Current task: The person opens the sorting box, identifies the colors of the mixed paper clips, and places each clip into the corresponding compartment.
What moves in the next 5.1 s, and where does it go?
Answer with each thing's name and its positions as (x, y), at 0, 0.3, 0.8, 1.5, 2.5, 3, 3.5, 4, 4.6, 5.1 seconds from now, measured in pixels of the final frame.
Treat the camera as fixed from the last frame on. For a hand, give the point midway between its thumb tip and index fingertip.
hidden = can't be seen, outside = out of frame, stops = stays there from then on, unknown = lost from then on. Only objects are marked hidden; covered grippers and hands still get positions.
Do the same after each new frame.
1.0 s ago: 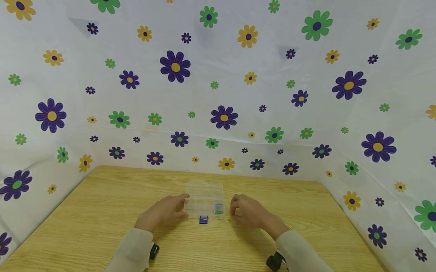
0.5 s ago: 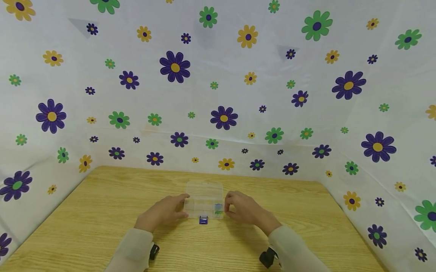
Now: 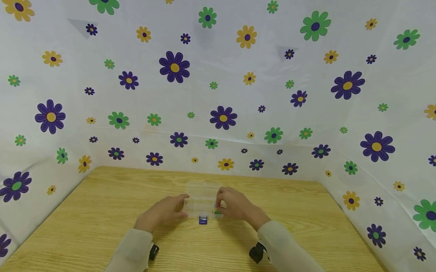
right hand: (218, 207) (215, 207) (213, 206) (214, 207) (238, 211) (249, 216) (258, 219) stops

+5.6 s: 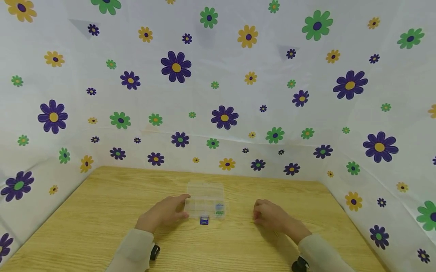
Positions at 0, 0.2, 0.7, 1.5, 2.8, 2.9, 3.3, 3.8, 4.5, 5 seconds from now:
yellow paper clip: (253, 221) (250, 217) (242, 211) (228, 208) (213, 210) hidden hidden hidden hidden hidden
right hand: (255, 217) (251, 214) (243, 210) (229, 206) (215, 207) (215, 207) (221, 208) (242, 213) (273, 221) (291, 226)

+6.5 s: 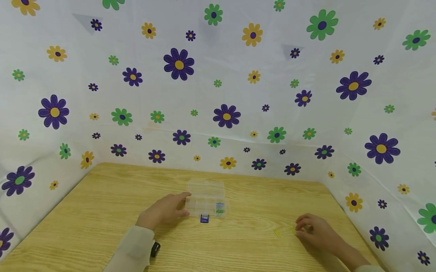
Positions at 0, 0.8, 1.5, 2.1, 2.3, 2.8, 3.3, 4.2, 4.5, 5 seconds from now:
yellow paper clip: (295, 232) (288, 229) (269, 212) (255, 207) (248, 205) (236, 205) (227, 205) (213, 206) hidden hidden
right hand: (294, 230) (287, 227) (270, 209) (256, 204) (249, 203) (237, 203) (229, 202) (215, 204) stops

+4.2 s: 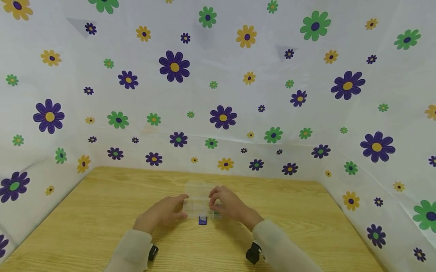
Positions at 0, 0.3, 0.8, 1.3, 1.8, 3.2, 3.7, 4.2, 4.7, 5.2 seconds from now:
yellow paper clip: (275, 232) (275, 232) (275, 232) (275, 232) (275, 232) (275, 232) (274, 233) (273, 235) (268, 232) (249, 222)
right hand: (213, 205) (211, 207) (210, 206) (224, 204) (246, 208) (273, 229) (273, 230) (273, 231) (268, 230) (251, 219)

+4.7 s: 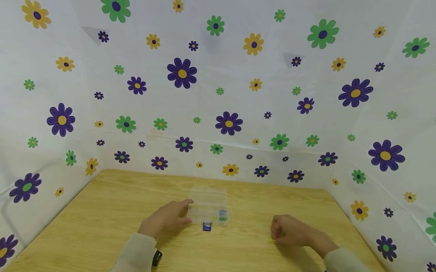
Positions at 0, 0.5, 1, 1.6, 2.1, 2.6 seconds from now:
yellow paper clip: (273, 240) (254, 229) (232, 222) (221, 216) hidden hidden
right hand: (274, 238) (256, 226) (233, 219) (223, 214) (216, 212) (218, 212)

